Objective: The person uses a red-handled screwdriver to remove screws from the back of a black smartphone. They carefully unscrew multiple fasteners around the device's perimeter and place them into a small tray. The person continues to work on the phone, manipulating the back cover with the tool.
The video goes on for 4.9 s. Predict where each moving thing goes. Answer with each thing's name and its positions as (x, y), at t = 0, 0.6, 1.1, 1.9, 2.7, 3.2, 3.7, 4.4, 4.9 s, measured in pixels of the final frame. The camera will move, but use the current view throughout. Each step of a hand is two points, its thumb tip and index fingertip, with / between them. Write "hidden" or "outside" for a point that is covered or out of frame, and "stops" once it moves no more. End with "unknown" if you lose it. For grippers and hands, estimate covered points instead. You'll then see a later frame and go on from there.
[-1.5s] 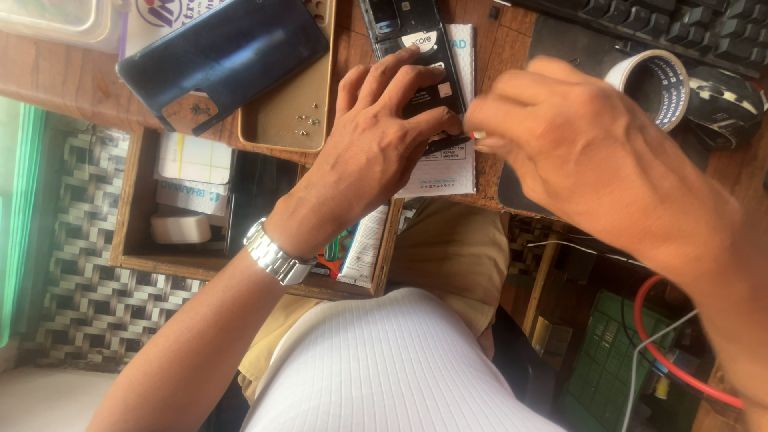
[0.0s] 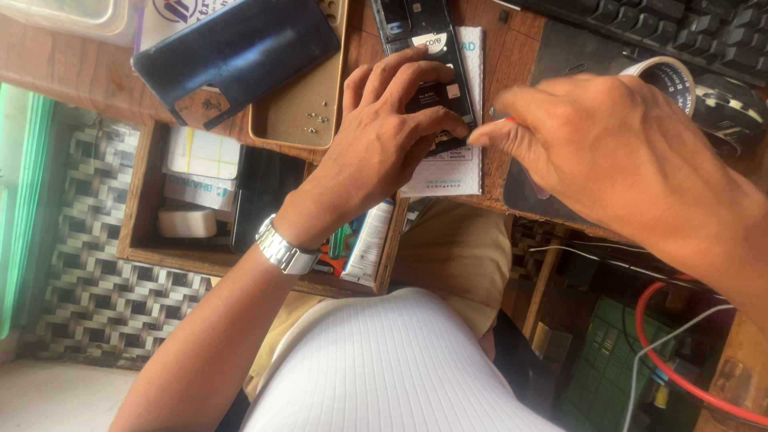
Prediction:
red-handled screwdriver: (509, 122) (485, 137) (488, 142) (496, 136) (504, 131) (503, 128) (507, 131) (490, 140) (496, 136)
left hand: (440, 142)/(459, 129) (439, 143)/(458, 133) (440, 131)/(459, 114) (438, 134)/(458, 119) (402, 114)/(434, 64) (391, 121)/(427, 64) (404, 124)/(439, 115) (405, 130)/(438, 133) (396, 135)/(435, 134)
right hand: (492, 148)/(517, 123) (481, 163)/(483, 119) (487, 156)/(485, 128) (487, 151)/(501, 123) (477, 159)/(477, 129) (477, 157)/(477, 135) (490, 156)/(482, 141) (482, 155)/(480, 125) (494, 159)/(480, 98)

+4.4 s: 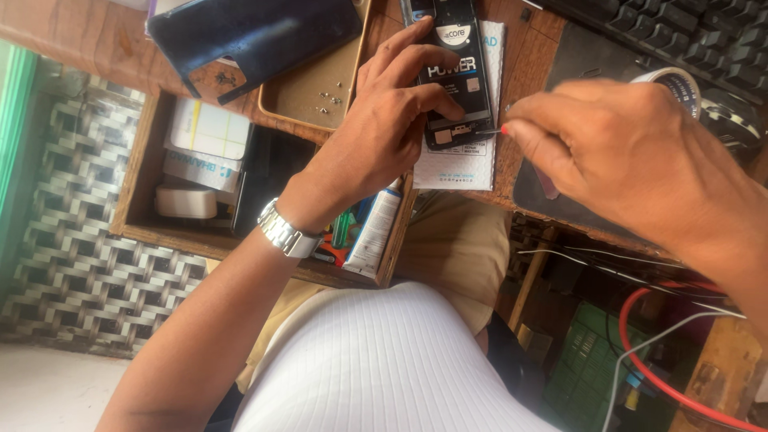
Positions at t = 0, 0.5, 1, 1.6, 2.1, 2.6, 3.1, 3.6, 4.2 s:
left hand: (423, 117)/(457, 122) (414, 122)/(454, 123) (415, 129)/(454, 125) (440, 123)/(463, 121) (457, 170)/(473, 144) (455, 153)/(472, 141) (459, 138)/(466, 44) (462, 139)/(468, 56) (465, 142)/(470, 71)
right hand: (509, 142)/(509, 112) (520, 148)/(508, 86) (506, 148)/(503, 115) (517, 128)/(522, 125) (525, 128)/(534, 132) (515, 132)/(530, 127) (517, 141)/(504, 122) (515, 141)/(521, 124) (517, 152)/(506, 129)

